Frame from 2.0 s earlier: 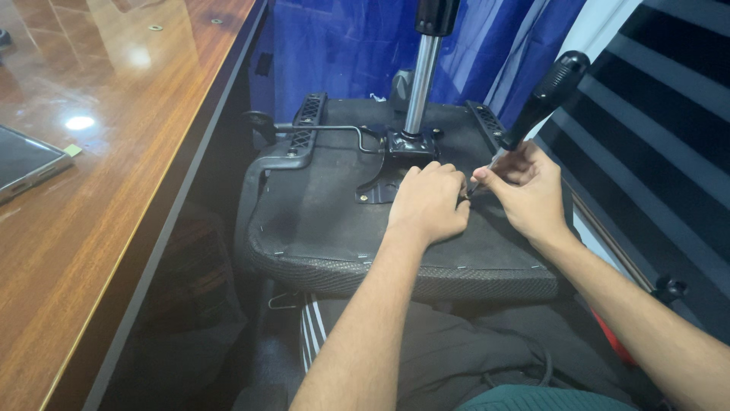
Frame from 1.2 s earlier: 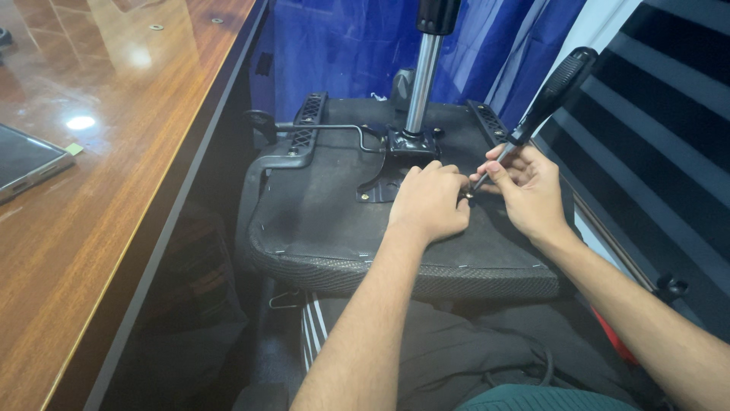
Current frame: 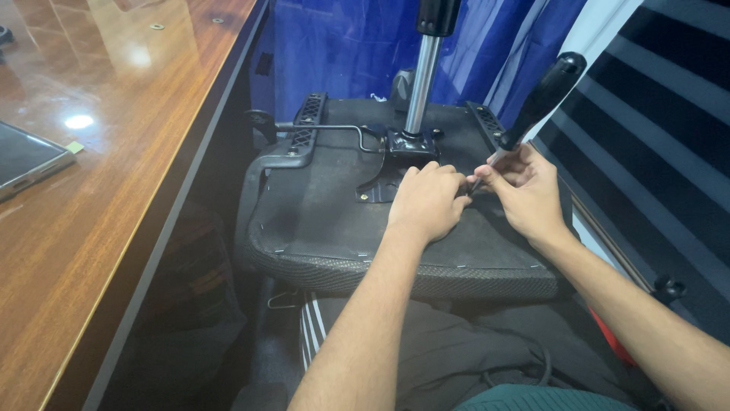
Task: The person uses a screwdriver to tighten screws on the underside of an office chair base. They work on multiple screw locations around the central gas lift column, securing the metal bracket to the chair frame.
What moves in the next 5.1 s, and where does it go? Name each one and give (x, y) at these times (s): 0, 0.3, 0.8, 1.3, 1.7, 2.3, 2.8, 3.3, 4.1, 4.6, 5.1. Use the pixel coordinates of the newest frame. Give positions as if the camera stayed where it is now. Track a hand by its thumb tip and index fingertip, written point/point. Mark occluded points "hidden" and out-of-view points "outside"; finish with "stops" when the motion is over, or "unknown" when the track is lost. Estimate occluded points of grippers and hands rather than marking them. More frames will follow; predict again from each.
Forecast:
right hand: (483, 168)/(490, 161) (488, 163)/(489, 160) (492, 163)/(485, 161) (484, 167)/(488, 161) (489, 163)/(487, 161) (484, 161)/(484, 158) (487, 163)/(489, 159) (495, 158)/(488, 157) (485, 168)/(490, 164) (492, 161)/(485, 162) (484, 166)/(490, 161)

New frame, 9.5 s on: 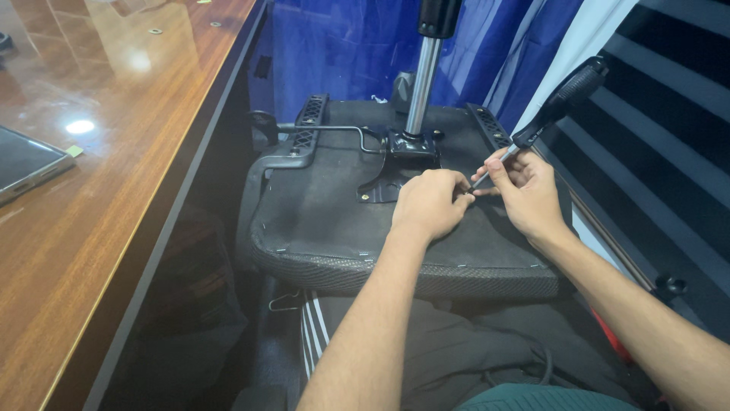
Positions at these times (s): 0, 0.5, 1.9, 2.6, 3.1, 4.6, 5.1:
black-handled screwdriver: (536, 126) (532, 122) (529, 120) (523, 119) (532, 120) stops

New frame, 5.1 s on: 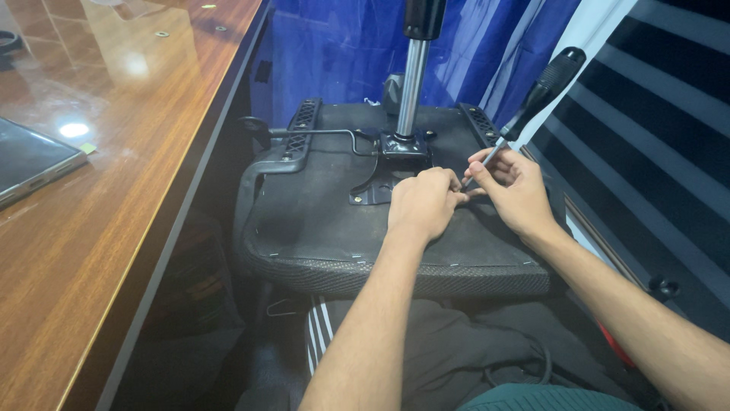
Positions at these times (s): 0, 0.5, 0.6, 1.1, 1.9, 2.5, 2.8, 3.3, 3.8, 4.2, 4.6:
black-handled screwdriver: (522, 120) (522, 121) (522, 121) (521, 120) (524, 121) (526, 120) (521, 119) (516, 116) (532, 120) (544, 127) (530, 126)
small brass screw: (461, 192) (460, 194) (459, 194) (460, 192) (461, 194) (462, 191) (459, 194) (463, 193) (459, 188) (444, 163) (404, 141)
left hand: (466, 198)/(457, 191) (463, 202)/(452, 192) (458, 201)/(456, 194) (466, 199)/(457, 193) (463, 199)/(458, 191) (469, 200)/(454, 193) (458, 200)/(456, 194) (472, 201)/(452, 196) (469, 194)/(450, 188) (445, 164)/(444, 164) (402, 149)/(407, 139)
right hand: (472, 165)/(470, 162) (470, 170)/(480, 161) (469, 171)/(480, 168) (471, 171)/(479, 169) (475, 166)/(473, 164) (472, 170)/(477, 165) (472, 167)/(480, 165) (477, 166)/(475, 157) (482, 161)/(480, 162) (493, 155)/(491, 158) (482, 160)/(482, 163)

